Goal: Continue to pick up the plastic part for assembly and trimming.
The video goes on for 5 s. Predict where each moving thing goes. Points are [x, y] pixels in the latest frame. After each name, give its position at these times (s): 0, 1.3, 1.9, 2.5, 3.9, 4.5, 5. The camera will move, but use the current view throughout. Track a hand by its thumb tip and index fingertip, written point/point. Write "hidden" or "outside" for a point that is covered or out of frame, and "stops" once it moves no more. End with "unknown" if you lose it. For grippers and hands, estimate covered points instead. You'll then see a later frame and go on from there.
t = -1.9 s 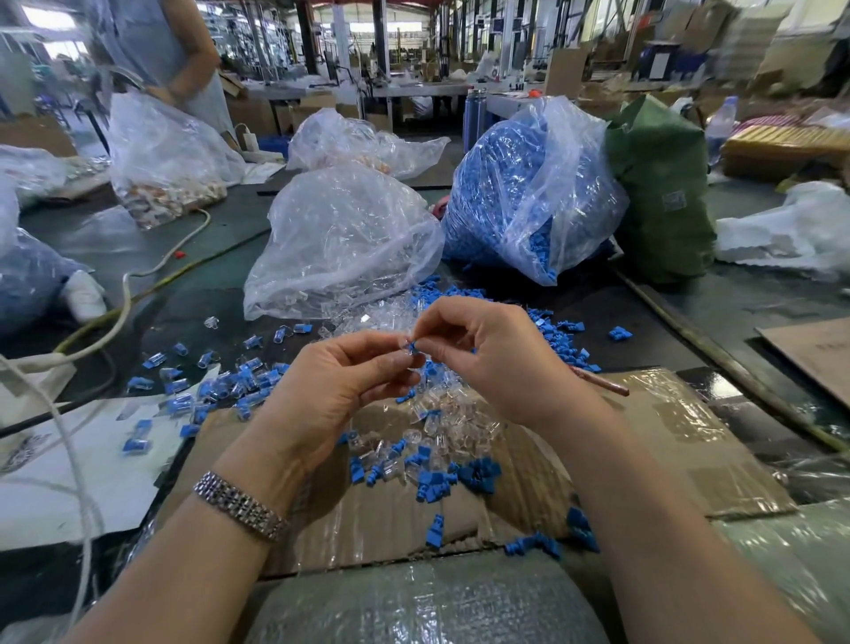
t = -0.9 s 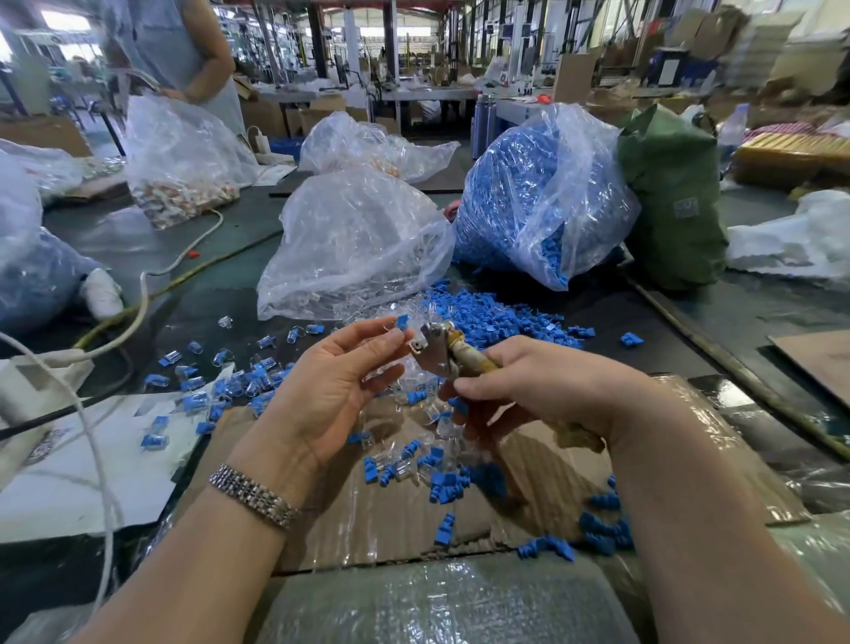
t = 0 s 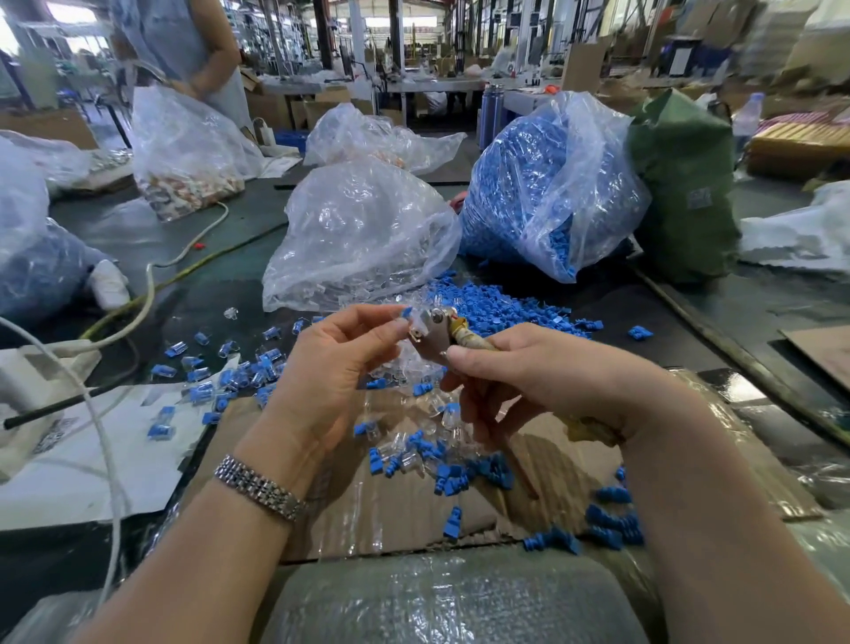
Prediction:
cutting pliers with taped handle: [465, 339] [635, 383] [635, 383] [635, 383] [529, 356] [500, 338] [472, 350]
small blue plastic part: hidden hidden [488, 356] [443, 333] [431, 340] [410, 315] [424, 318]
left hand: [402, 329]/[407, 313] [418, 379]/[428, 357] [419, 365]/[412, 353] [412, 354]/[427, 335] [420, 353]/[431, 336] [401, 331]/[411, 314] [421, 333]/[425, 313]
right hand: [444, 353]/[451, 394] [501, 357]/[498, 361] [500, 349]/[491, 353] [451, 334]/[452, 333] [508, 373]/[557, 344] [479, 364]/[483, 382] [452, 370]/[457, 390]

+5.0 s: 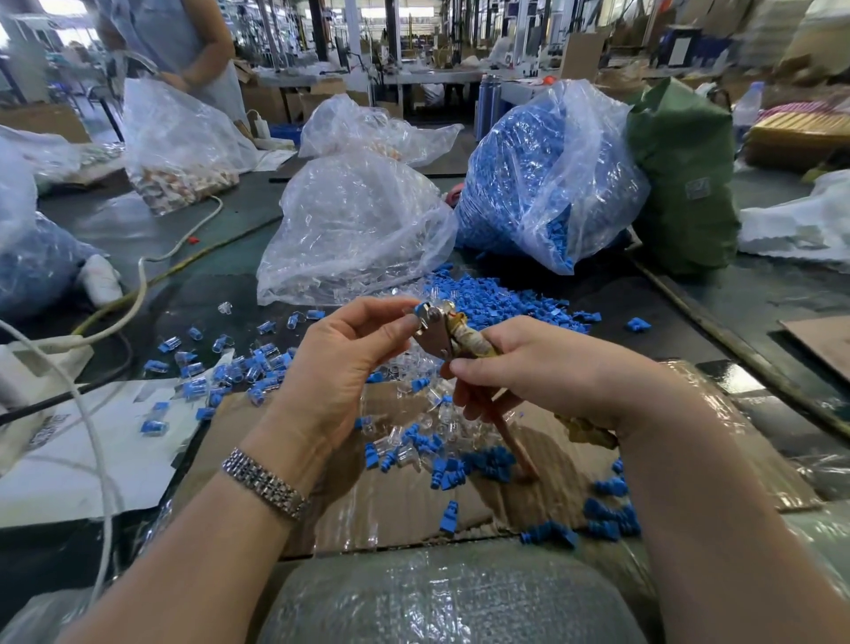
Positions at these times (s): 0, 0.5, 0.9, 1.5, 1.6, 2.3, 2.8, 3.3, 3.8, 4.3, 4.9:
cutting pliers with taped handle: [469, 341] [459, 334] [529, 333] [637, 388] [637, 388] [637, 388] [637, 388] [637, 388] [637, 388] [637, 388] [522, 350]
small blue plastic part: [420, 309] [417, 310] [327, 412] hidden hidden hidden hidden hidden hidden hidden hidden
small blue plastic part: hidden hidden hidden hidden hidden hidden [466, 325] [433, 320] [426, 329] [428, 333] [416, 319]
left hand: [416, 324]/[420, 305] [413, 323]/[415, 306] [314, 341]/[324, 333] [419, 375]/[429, 358] [420, 377]/[431, 357] [422, 381]/[429, 373] [424, 364]/[423, 351] [410, 342]/[425, 328] [416, 349]/[428, 324] [420, 350]/[425, 331] [405, 339]/[409, 319]
right hand: [448, 363]/[454, 383] [437, 344]/[457, 388] [531, 353]/[556, 348] [505, 351]/[490, 340] [505, 345]/[493, 340] [491, 336]/[486, 335] [463, 319]/[470, 324] [441, 320]/[443, 320] [432, 329]/[435, 330] [435, 333]/[434, 332] [522, 367]/[557, 362]

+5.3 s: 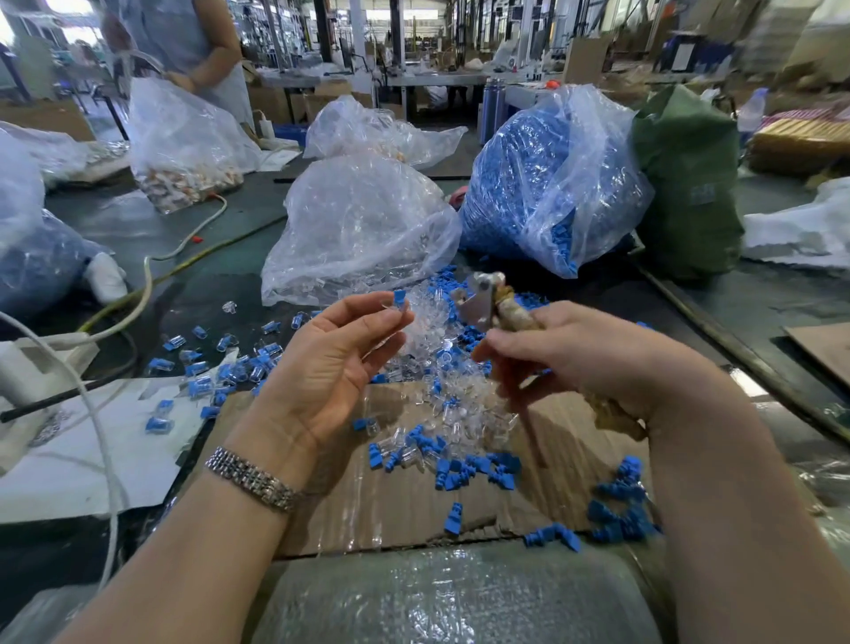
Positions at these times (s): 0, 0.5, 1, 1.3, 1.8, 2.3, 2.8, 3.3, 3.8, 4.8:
cutting pliers with taped handle: [511, 316] [473, 346] [462, 342] [519, 332] [513, 354] [536, 385] [566, 425] [566, 425] [566, 425] [522, 329]
small blue plastic part: [400, 297] [424, 313] [420, 316] [330, 414] hidden hidden hidden hidden hidden hidden
small blue plastic part: hidden hidden hidden hidden hidden hidden [466, 335] [435, 328] [432, 333] [410, 311]
left hand: [395, 323]/[393, 301] [423, 330]/[418, 310] [417, 329]/[413, 314] [315, 345]/[325, 334] [433, 375]/[437, 364] [411, 381]/[434, 381] [411, 377]/[416, 360] [416, 343]/[434, 331] [423, 347]/[437, 331] [403, 328]/[411, 313]
right hand: [483, 339]/[479, 364] [445, 364]/[450, 392] [435, 342]/[452, 397] [516, 355]/[547, 366] [495, 361]/[485, 335] [489, 337]/[482, 344] [467, 334]/[471, 337] [445, 328]/[445, 328] [438, 335]/[440, 330] [517, 349]/[550, 364]

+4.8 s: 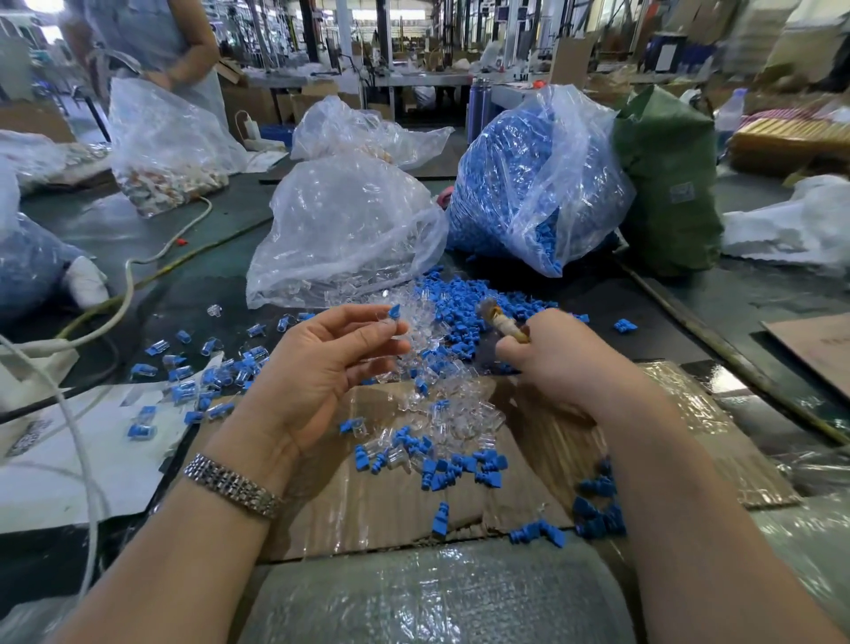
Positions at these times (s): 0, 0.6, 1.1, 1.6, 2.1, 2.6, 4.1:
cutting pliers with taped handle: [507, 328] [458, 347] [458, 348] [458, 341] [500, 351] [526, 408] [526, 408]
small blue plastic part: [394, 312] [405, 313] [410, 321] [404, 315] [311, 424] hidden hidden
left hand: [388, 329]/[396, 313] [400, 329]/[408, 310] [406, 337]/[413, 320] [400, 331]/[405, 312] [313, 346]/[329, 338] [355, 366]/[375, 365] [439, 404]/[434, 396]
right hand: [503, 348]/[535, 362] [437, 371]/[442, 393] [427, 360]/[454, 404] [431, 349]/[447, 390] [491, 366]/[517, 338] [458, 349]/[432, 347] [455, 360]/[470, 363]

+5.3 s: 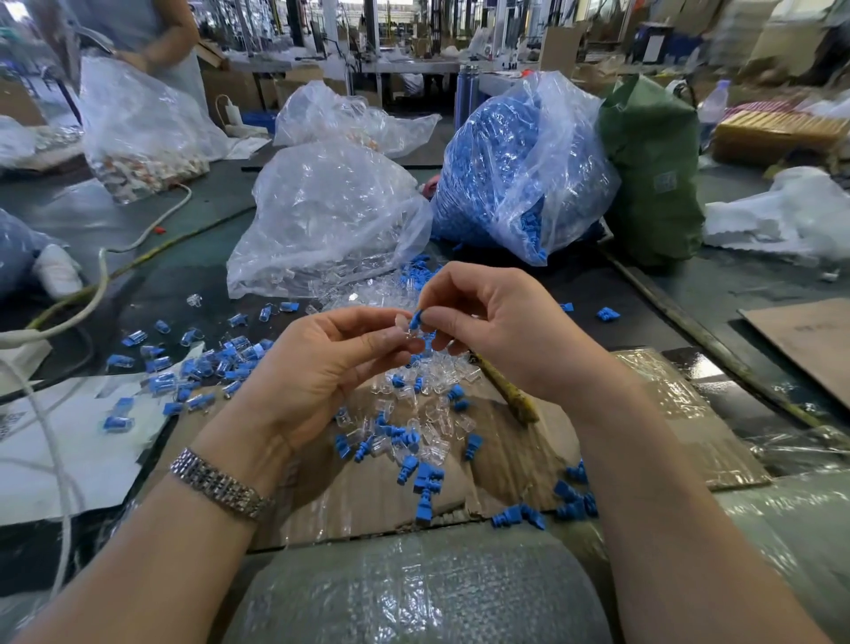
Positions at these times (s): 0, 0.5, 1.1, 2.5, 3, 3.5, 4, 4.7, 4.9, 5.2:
cutting pliers with taped handle: [509, 389] [479, 338] [482, 298] [488, 340] [527, 412] [527, 412] [527, 412] [484, 350] [485, 349] [478, 301]
small blue plastic part: [416, 320] [404, 318] [374, 291] hidden hidden hidden hidden hidden hidden hidden
small blue plastic part: hidden hidden hidden [455, 391] [454, 393] [436, 336] [413, 340] [408, 324] [400, 316] [373, 291]
left hand: [396, 339]/[410, 325] [391, 337]/[401, 316] [367, 313]/[370, 291] [316, 340]/[327, 330] [415, 390]/[410, 383] [411, 360]/[412, 353] [407, 350]/[415, 335] [400, 341]/[411, 316] [392, 332]/[401, 311] [364, 311]/[374, 295]
right hand: [426, 318]/[426, 320] [463, 345]/[512, 335] [452, 320]/[462, 348] [486, 356]/[510, 349] [455, 393]/[447, 391] [440, 345]/[439, 336] [425, 338]/[413, 336] [463, 369]/[521, 359] [482, 361]/[515, 365] [456, 335]/[466, 347]

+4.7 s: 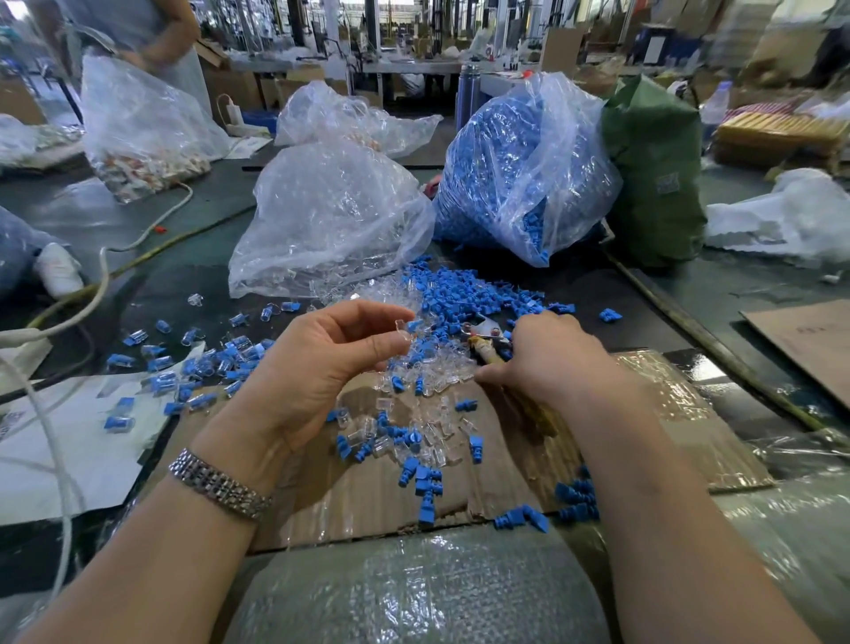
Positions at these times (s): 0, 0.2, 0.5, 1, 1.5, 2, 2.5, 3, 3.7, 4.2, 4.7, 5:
cutting pliers with taped handle: [487, 352] [488, 351] [480, 302] [441, 332] [434, 336] [494, 333] [495, 349] [548, 420] [548, 420] [548, 420] [548, 420] hidden
small blue plastic part: [412, 325] [403, 317] [376, 292] [387, 296] [385, 307] [295, 412] hidden hidden hidden hidden hidden hidden
small blue plastic part: [466, 405] [466, 405] [466, 405] [466, 405] [466, 405] [466, 405] [466, 405] [459, 403] [439, 332] [417, 319] [414, 330] [413, 332]
left hand: [404, 343]/[414, 317] [396, 334]/[404, 312] [367, 312]/[378, 296] [381, 310]/[386, 292] [388, 319]/[390, 301] [301, 335]/[307, 327] [402, 373]/[409, 372] [409, 385]/[414, 371] [399, 340]/[411, 333] [400, 324]/[415, 320] [406, 343]/[418, 325] [404, 345]/[416, 329]
right hand: [466, 371]/[524, 361] [485, 363]/[518, 367] [459, 336]/[469, 348] [424, 359]/[438, 385] [411, 348]/[439, 384] [494, 354]/[520, 360] [466, 353]/[477, 335] [460, 404]/[455, 402] [445, 327]/[440, 325] [425, 322]/[427, 318] [421, 331]/[418, 326] [421, 332]/[419, 328]

